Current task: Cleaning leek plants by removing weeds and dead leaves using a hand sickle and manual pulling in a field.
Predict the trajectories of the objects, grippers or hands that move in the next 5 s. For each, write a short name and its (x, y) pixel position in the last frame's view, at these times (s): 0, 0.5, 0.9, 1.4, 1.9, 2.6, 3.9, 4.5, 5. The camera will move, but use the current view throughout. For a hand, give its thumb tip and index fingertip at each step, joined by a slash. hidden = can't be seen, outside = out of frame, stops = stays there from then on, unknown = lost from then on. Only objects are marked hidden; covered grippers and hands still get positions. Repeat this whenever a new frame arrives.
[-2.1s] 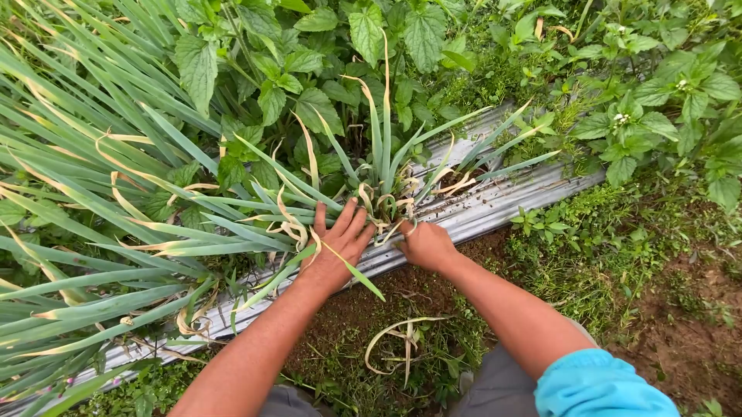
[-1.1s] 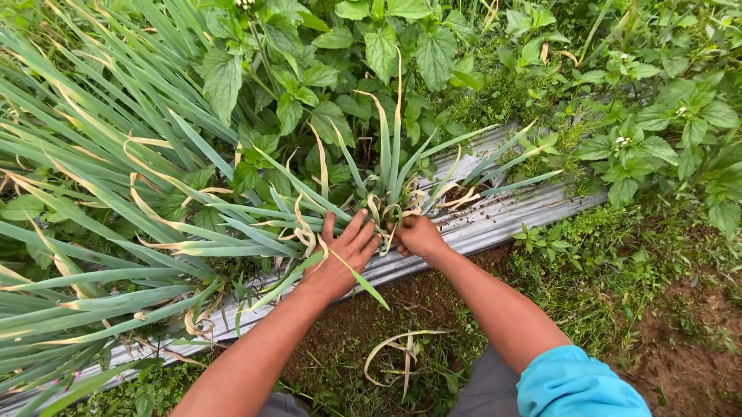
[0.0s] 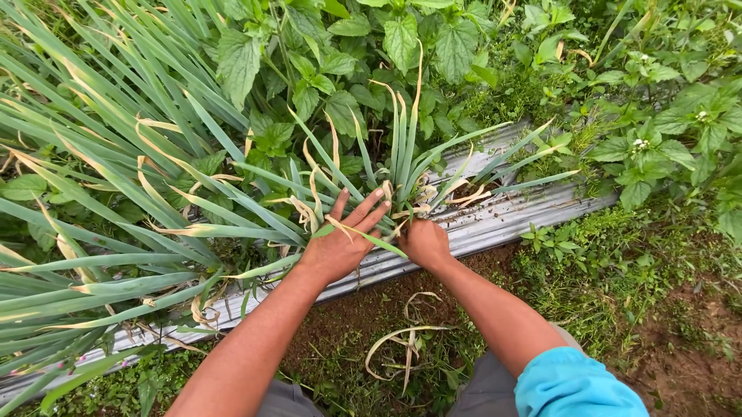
green leek clump with yellow tips: (401, 171) (395, 174) (388, 176) (406, 179) (398, 186) (435, 179) (451, 169) stops
left hand: (372, 237)/(373, 233) (369, 216)/(372, 211) (360, 225)/(368, 214) (353, 228)/(360, 215) (359, 230)/(370, 218) (379, 243)/(375, 245) (373, 200)/(368, 216) (375, 221)/(369, 214) (377, 227)/(371, 231)
right hand: (401, 241)/(410, 241) (391, 312)/(385, 309) (383, 236)/(382, 229) (389, 236)/(389, 236) (372, 277)/(372, 280) (407, 234)/(391, 212) (425, 244)/(408, 211) stops

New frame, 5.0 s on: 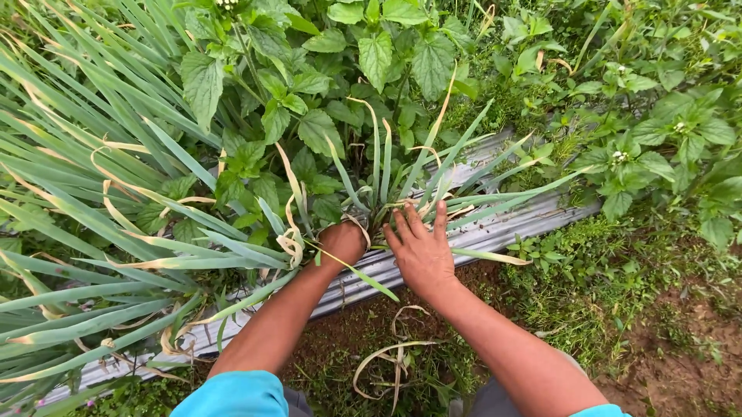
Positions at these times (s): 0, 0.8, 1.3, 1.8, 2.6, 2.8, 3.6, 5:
green leek clump with yellow tips: (427, 185) (399, 195) (386, 205) (358, 185) (299, 206) (295, 207) (296, 213) (298, 224)
left hand: (360, 241)/(354, 245) outside/(433, 375) (437, 350)/(437, 342) (421, 285)/(448, 228) (361, 264)/(370, 217) (361, 264)/(370, 219) (360, 261)/(363, 225) (353, 263)/(357, 230)
right hand: (404, 257)/(388, 228) (371, 271)/(352, 251) (427, 259)/(428, 248) (386, 260)/(385, 223) (395, 215)/(378, 207) (398, 220)/(392, 215) (388, 205)/(386, 198) (393, 198)/(386, 195)

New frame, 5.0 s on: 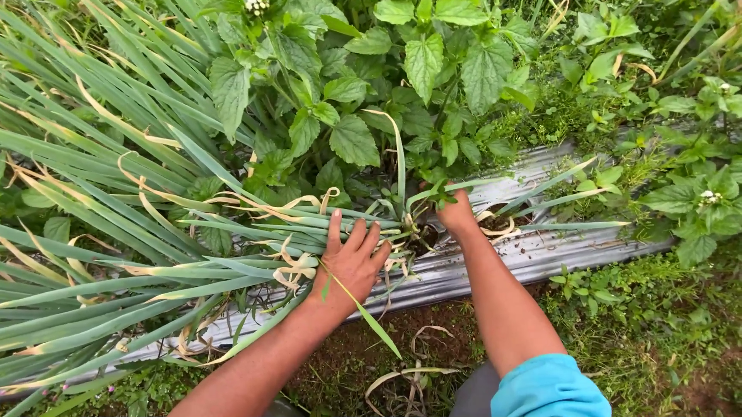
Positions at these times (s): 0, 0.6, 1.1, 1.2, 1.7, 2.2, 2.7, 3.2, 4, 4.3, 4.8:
short pale dead leek leaf: hidden (445, 224) (432, 231) (431, 233) (428, 238) (478, 298) (529, 314) hidden hidden hidden hidden
brown withered leek leaf strands: hidden hidden hidden hidden hidden hidden hidden (426, 214) (452, 228) (534, 283) (532, 286)
left hand: (375, 278)/(383, 245) (370, 269)/(383, 238) (371, 269)/(387, 237) (372, 263)/(387, 235) (370, 265)/(386, 237) (371, 265)/(388, 235) (371, 268)/(388, 234) (368, 269)/(384, 237) stops
right hand: (428, 207)/(420, 203) (430, 232)/(430, 220) (414, 235)/(422, 227) (421, 240)/(422, 234) (430, 249)/(429, 247) (482, 299)/(472, 296) (487, 278)/(488, 276) (438, 222)/(429, 224) (478, 237)/(479, 240) (564, 301)/(568, 297) (443, 238)/(441, 225)

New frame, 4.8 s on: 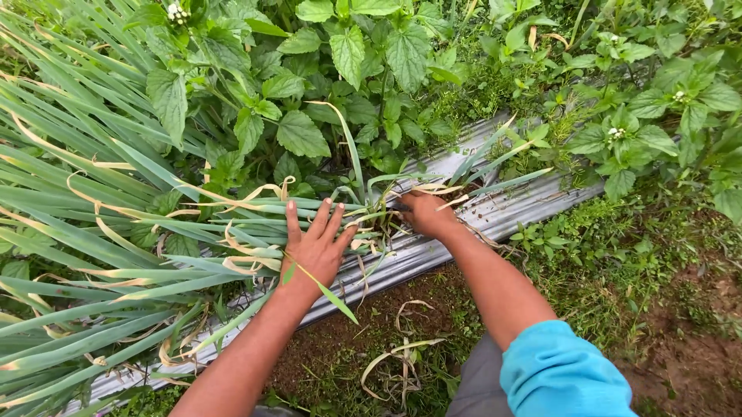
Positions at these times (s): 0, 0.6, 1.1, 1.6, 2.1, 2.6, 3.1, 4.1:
green leek clump with yellow tips: (290, 217) (290, 218) (309, 208) (331, 192) (327, 191) (335, 191) (342, 192) (344, 189)
left hand: (338, 260)/(349, 229) (340, 258)/(351, 229) (346, 253)/(364, 224) (340, 234)/(346, 232) (343, 234)/(347, 236) (344, 237)/(354, 222) (347, 234)/(353, 225) (350, 230)/(349, 235)
right hand: (408, 218)/(404, 207) (407, 217)/(408, 223) (434, 271)/(433, 268) (394, 253)/(387, 242) (368, 238)/(381, 241) (378, 234)/(378, 233) (396, 247)/(394, 247) (415, 263)/(421, 275)

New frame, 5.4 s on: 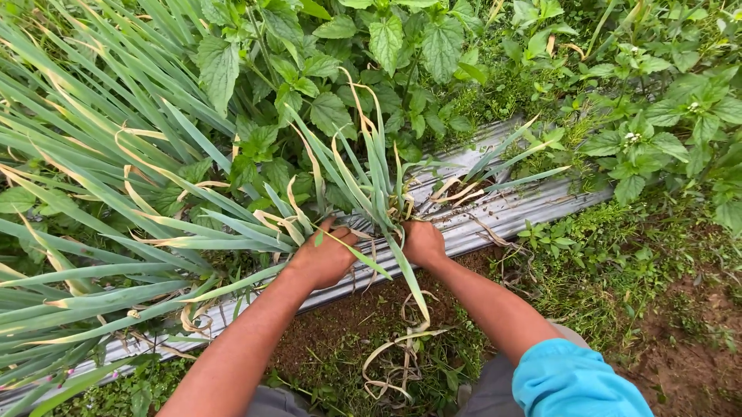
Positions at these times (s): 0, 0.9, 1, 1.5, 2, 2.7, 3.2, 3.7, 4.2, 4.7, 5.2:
long tan dried leek leaves: (461, 195) (461, 195) (464, 192) (462, 184) (458, 193) (467, 195) (454, 204) (506, 233) (488, 229) stops
left hand: (350, 269)/(350, 258) (377, 296)/(376, 279) (379, 294)/(380, 278) (376, 295)/(382, 278) (396, 303)/(409, 274) (391, 305)/(407, 270) (394, 315)/(405, 271) (391, 317)/(403, 278) (389, 312)/(397, 275) stops
right hand: (399, 245)/(404, 243) (454, 223)/(455, 217) (457, 207)/(457, 208) (457, 187)/(454, 194) (452, 195)/(452, 193) (482, 173)/(471, 190) (464, 191)/(461, 195) (513, 213)/(502, 216) (490, 191)/(480, 184) (494, 206)/(494, 210) (470, 199)/(479, 215)

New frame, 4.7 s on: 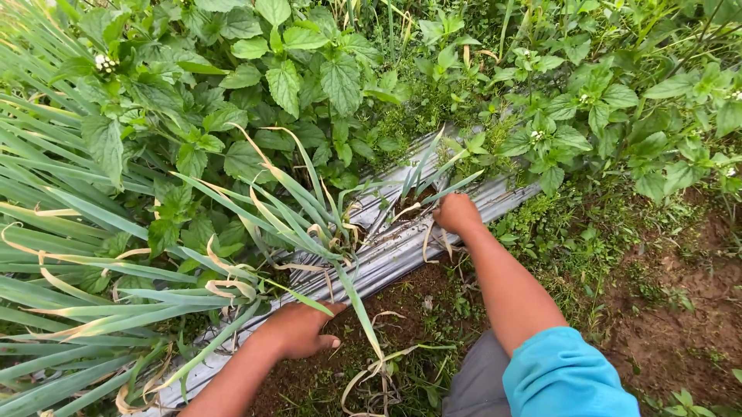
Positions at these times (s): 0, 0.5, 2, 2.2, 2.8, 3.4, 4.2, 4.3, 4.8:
curved cream dead leek leaf: hidden hidden hidden (362, 230) (364, 233) (420, 297) hidden hidden hidden
left hand: (339, 347)/(347, 307) (339, 346)/(345, 306) (315, 312)/(314, 280) (304, 309)/(300, 277) (298, 313)/(295, 278) (294, 293)/(306, 270) (276, 295)/(280, 288) (259, 304)/(270, 290) (244, 299)/(260, 270)
right hand: (436, 215)/(438, 218) (414, 212)/(425, 226) (421, 261)/(422, 259) (380, 239)/(379, 229) (373, 249)/(372, 240) (399, 292)/(407, 285) (338, 294)/(342, 291) (329, 332)/(341, 326) (277, 272)/(282, 269)

